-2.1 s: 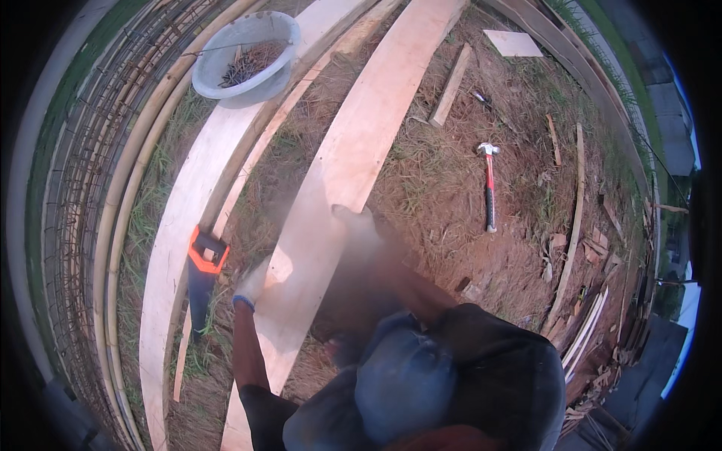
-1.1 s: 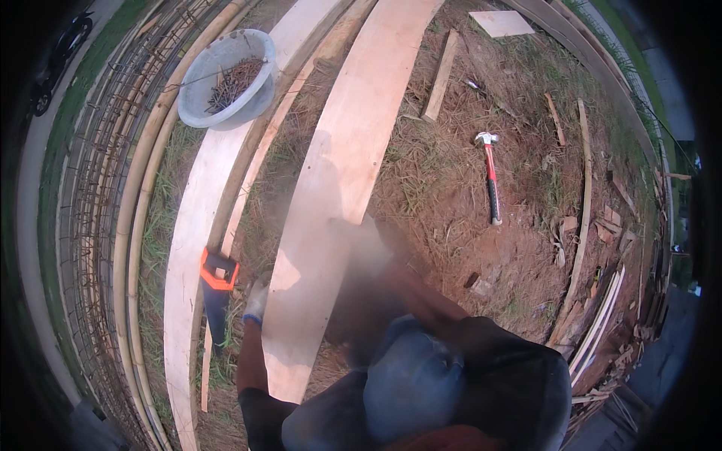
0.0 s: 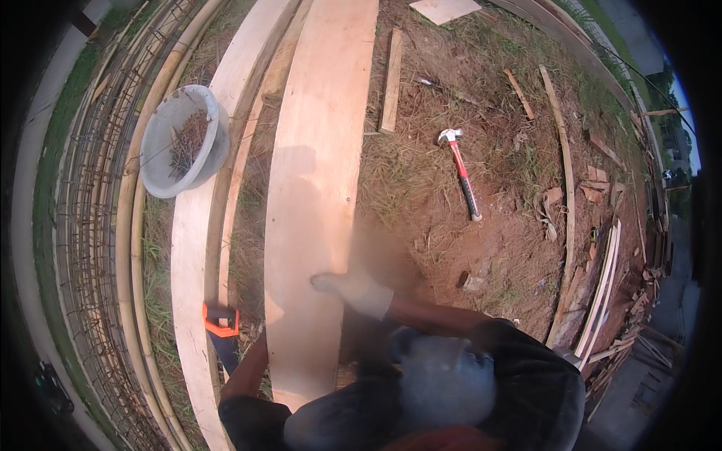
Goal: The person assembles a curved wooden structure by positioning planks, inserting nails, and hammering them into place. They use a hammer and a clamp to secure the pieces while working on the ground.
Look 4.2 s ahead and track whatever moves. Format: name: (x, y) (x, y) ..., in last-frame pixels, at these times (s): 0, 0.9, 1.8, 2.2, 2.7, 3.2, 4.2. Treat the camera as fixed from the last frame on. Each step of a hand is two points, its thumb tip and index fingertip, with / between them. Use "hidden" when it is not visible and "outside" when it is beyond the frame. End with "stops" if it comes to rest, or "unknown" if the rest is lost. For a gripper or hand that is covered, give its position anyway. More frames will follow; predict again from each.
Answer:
long plywood plank with edge battens: (312, 214) (329, 216) (332, 234) (337, 235) (333, 269) (329, 299) (333, 319)
short wood scrap: hidden (283, 291) (288, 339) (285, 343) (282, 348) (279, 352) (281, 354)
left hand: (290, 295)/(282, 284) (316, 278)/(304, 259) (303, 296)/(278, 273) (300, 221)/(285, 194) (295, 257)/(302, 249) (300, 268)/(312, 263) (277, 339)/(273, 330)
right hand: (312, 282)/(310, 259) (328, 271)/(326, 257) (340, 268)/(337, 256) (348, 263)/(344, 248) (347, 251)/(344, 243) (345, 243)/(341, 239) (341, 237)/(336, 237)

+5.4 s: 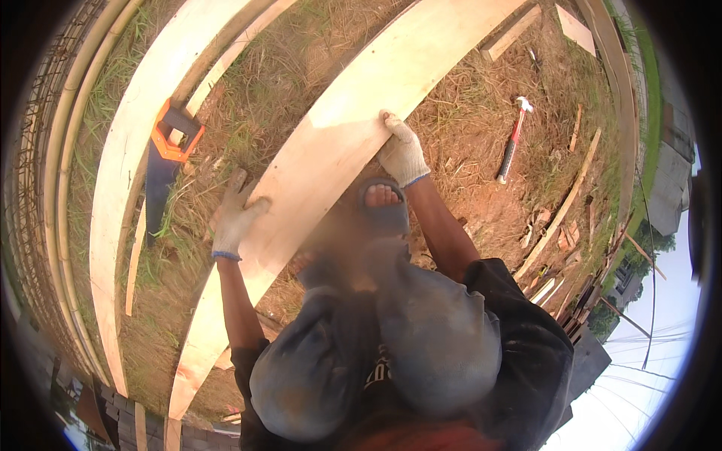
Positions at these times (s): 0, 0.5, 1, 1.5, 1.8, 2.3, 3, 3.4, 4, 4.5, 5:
long plywood plank with edge battens: (327, 152) (319, 157) (327, 147) (327, 149) (317, 166) (327, 155) (319, 194) (325, 193) (332, 195) (325, 193) (316, 167)
left hand: (266, 201)/(253, 176) (268, 198)/(255, 172) (274, 191)/(265, 169) (269, 185)/(264, 168) (261, 204)/(256, 188) (243, 234)/(233, 224) (223, 321)/(238, 311) (236, 318)/(238, 305) (239, 321)/(241, 308) (237, 319)/(240, 306) (230, 262)/(225, 269)
right hand: (389, 115)/(378, 106) (415, 103)/(383, 86) (410, 148)/(395, 134) (365, 116)/(356, 84) (368, 118)/(357, 89) (363, 19)/(371, 9) outside outside outside outside (326, 137)/(292, 128)

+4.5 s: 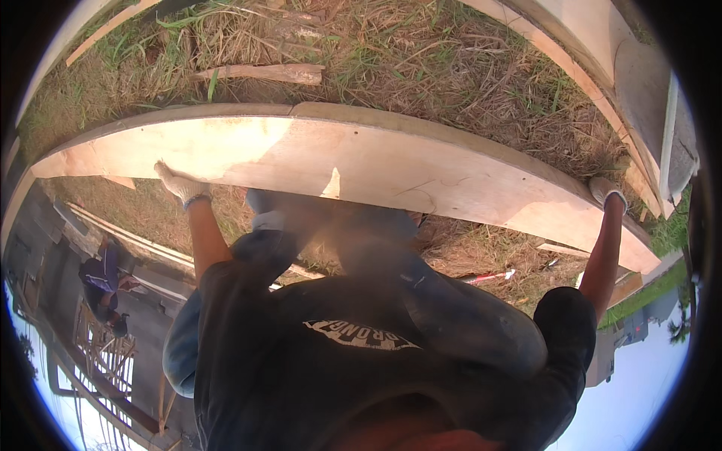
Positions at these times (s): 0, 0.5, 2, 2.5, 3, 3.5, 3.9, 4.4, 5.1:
long plywood plank with edge battens: (344, 158) (361, 129) stops
left hand: (155, 165)/(167, 147) (203, 122)/(190, 118) (310, 89)/(308, 80) (305, 87)/(301, 84) (305, 95)/(299, 93) (307, 100)/(304, 89) (313, 104)/(310, 96) (315, 100)/(312, 93) (322, 93)/(322, 79)
right hand: (591, 178)/(604, 190) (417, 158)/(409, 115) (647, 122)/(652, 113) (651, 134)/(659, 116) (649, 72)/(649, 67) (645, 61)/(646, 58) unknown

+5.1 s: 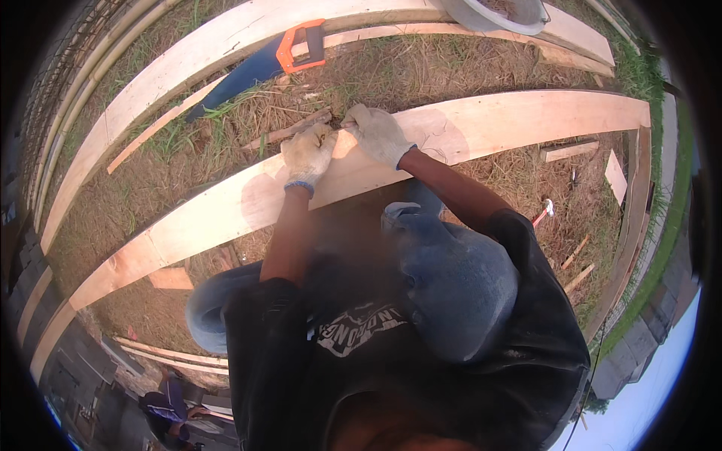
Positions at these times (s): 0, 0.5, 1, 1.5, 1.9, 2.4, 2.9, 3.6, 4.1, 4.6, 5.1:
steel nail: (342, 124) hidden hidden hidden (346, 127) (342, 132) (346, 136) (349, 132) (416, 121) (349, 135) (342, 144)
left hand: (334, 133)/(329, 129) (340, 129)/(334, 123) (341, 130)/(327, 128) (348, 129)/(337, 119) (347, 126)/(333, 118) (350, 124)/(342, 124) (354, 131)/(337, 135) (342, 125)/(341, 124) (337, 135)/(339, 141) (328, 135)/(327, 146) (336, 152)/(340, 137)
right hand: (348, 126)/(352, 117) (346, 128)/(347, 124) (343, 128)/(344, 125) (348, 128)/(351, 123) (351, 127)/(352, 122) (354, 130)/(352, 123) (356, 132)/(352, 124) (362, 125)/(358, 120) (427, 114)/(419, 106) (365, 137)/(358, 127) (352, 154)/(346, 143)

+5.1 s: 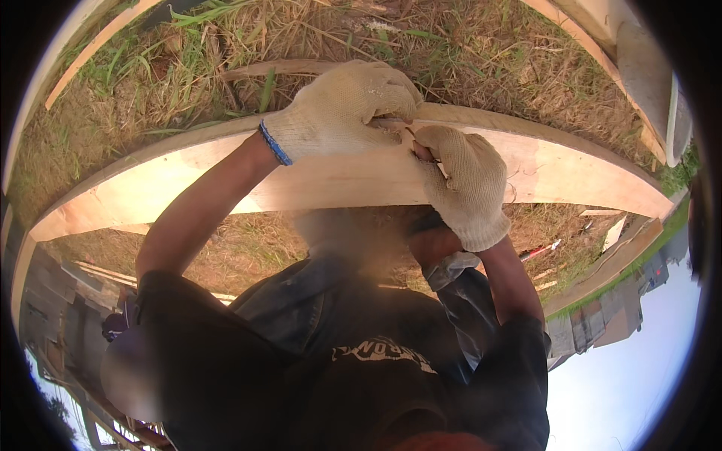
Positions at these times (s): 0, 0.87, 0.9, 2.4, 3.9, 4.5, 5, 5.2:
long plywood plank with edge battens: (378, 171) (378, 171) (378, 171) (378, 171) (378, 171) (387, 167) (376, 155) (382, 152)
claw hammer with red and black handle: (537, 251) (537, 251) (537, 251) (504, 154) (451, 161) (452, 145) (447, 150) (440, 147)
steel nail: (411, 132) hidden hidden hidden (415, 141) (407, 149) stops
steel nail: (441, 170) hidden hidden hidden (425, 168) stops
left hand: (395, 136)/(408, 114) (388, 115)/(391, 111) (387, 115)/(390, 110) (392, 100)/(394, 99) (391, 98)/(391, 84) (375, 102)/(375, 72) (376, 94)/(377, 77) (374, 90)/(372, 77)
right hand: (421, 157)/(422, 141) (558, 295)/(562, 292) (551, 292)/(552, 289) (479, 206)/(481, 196) (443, 211)/(461, 198) (447, 209)/(455, 192) (442, 203)/(454, 190) (441, 205)/(455, 193)

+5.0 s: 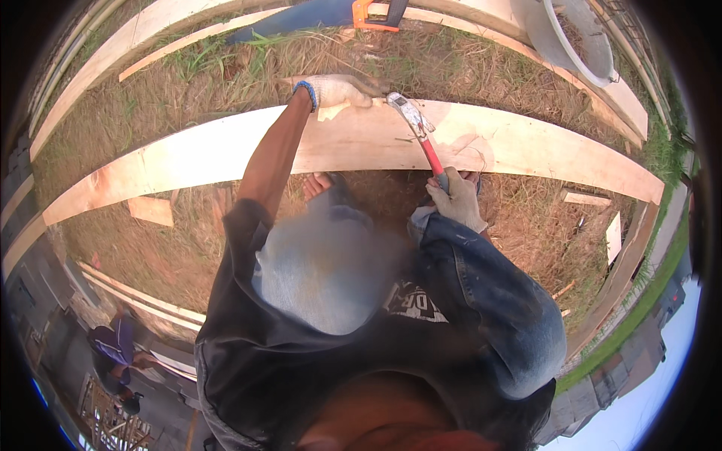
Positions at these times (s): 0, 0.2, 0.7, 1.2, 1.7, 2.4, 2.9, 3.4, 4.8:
long plywood plank with edge battens: (372, 138) (377, 136) (380, 134) (376, 134) (389, 137) (382, 135) (379, 135) (383, 133) (380, 140)
claw hammer with red and black handle: (425, 141) (420, 138) (459, 160) (432, 149) (454, 135) (431, 136) (440, 134) (423, 135) (438, 144)
left hand: (372, 105)/(374, 102) (371, 103)/(371, 102) (371, 103)/(374, 99) (370, 105)/(376, 96) (397, 96)/(384, 101) (389, 114)/(388, 96) (378, 117)/(376, 104) (375, 116)/(377, 101) (378, 121)/(386, 94)

